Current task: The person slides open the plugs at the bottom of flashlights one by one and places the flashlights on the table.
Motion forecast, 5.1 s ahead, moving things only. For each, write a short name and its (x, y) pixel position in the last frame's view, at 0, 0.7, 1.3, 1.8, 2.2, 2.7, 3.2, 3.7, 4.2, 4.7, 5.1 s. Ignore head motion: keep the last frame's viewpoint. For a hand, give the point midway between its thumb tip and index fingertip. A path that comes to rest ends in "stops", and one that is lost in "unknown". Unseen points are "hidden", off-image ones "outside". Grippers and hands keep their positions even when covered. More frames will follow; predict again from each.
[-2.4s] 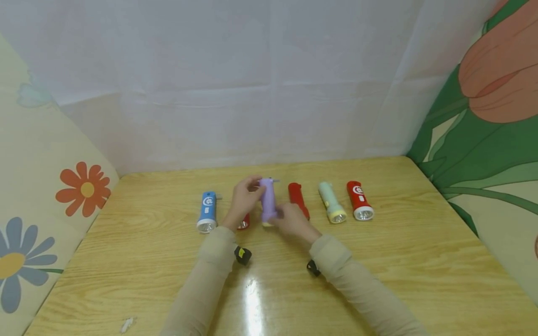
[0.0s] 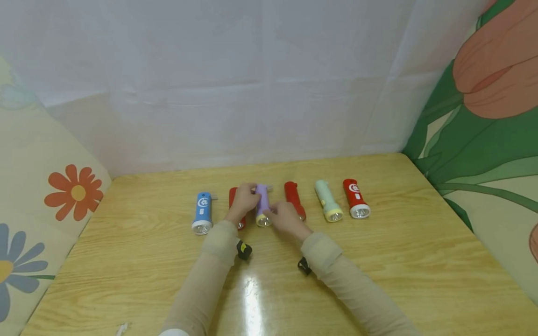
left hand: (261, 192) (262, 191) (260, 193) (257, 202) (256, 210) (252, 212) (258, 213) (259, 208) (267, 192) (280, 181) (282, 178)
right hand: (266, 214) (270, 213) (283, 207) (298, 213) (308, 214) (309, 211) (304, 213) (301, 214) stops

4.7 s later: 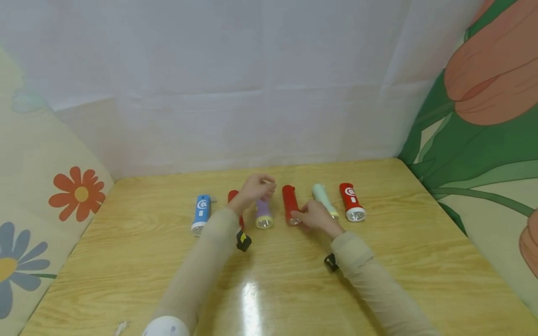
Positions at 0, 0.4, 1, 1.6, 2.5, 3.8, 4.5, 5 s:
left hand: (277, 184) (279, 181) (286, 189) (285, 190) (286, 180) (287, 176) (289, 177) (290, 179)

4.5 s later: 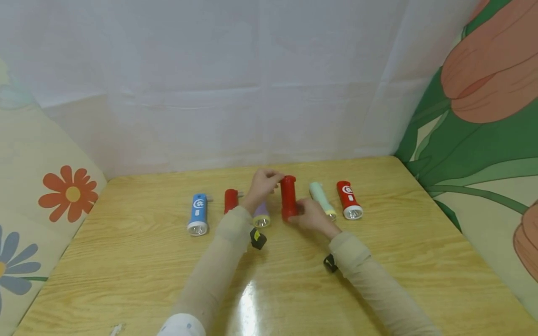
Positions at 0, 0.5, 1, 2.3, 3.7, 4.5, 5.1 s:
left hand: (286, 176) (287, 178) (289, 180) (293, 191) stops

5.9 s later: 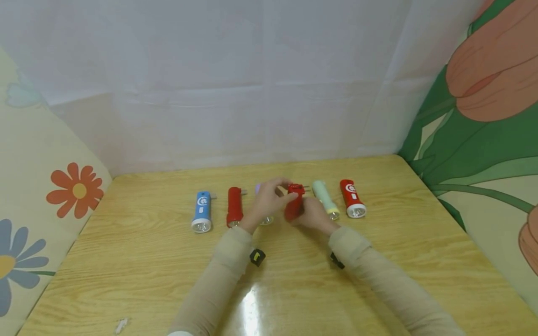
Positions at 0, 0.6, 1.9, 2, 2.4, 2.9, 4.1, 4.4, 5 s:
left hand: (298, 191) (297, 188) (295, 184) (295, 184) (295, 184) (293, 182) (289, 183) (290, 186) (291, 189)

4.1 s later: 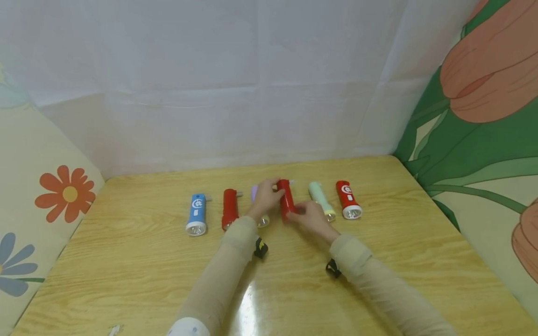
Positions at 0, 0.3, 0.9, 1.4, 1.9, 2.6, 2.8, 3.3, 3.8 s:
left hand: (285, 185) (286, 187) (287, 190) (287, 189) (289, 187) (289, 190) (289, 191) (294, 192) (306, 184)
right hand: (291, 213) (289, 213) (290, 212) (293, 212) (303, 208) (323, 212) (331, 212) (335, 209) (334, 206)

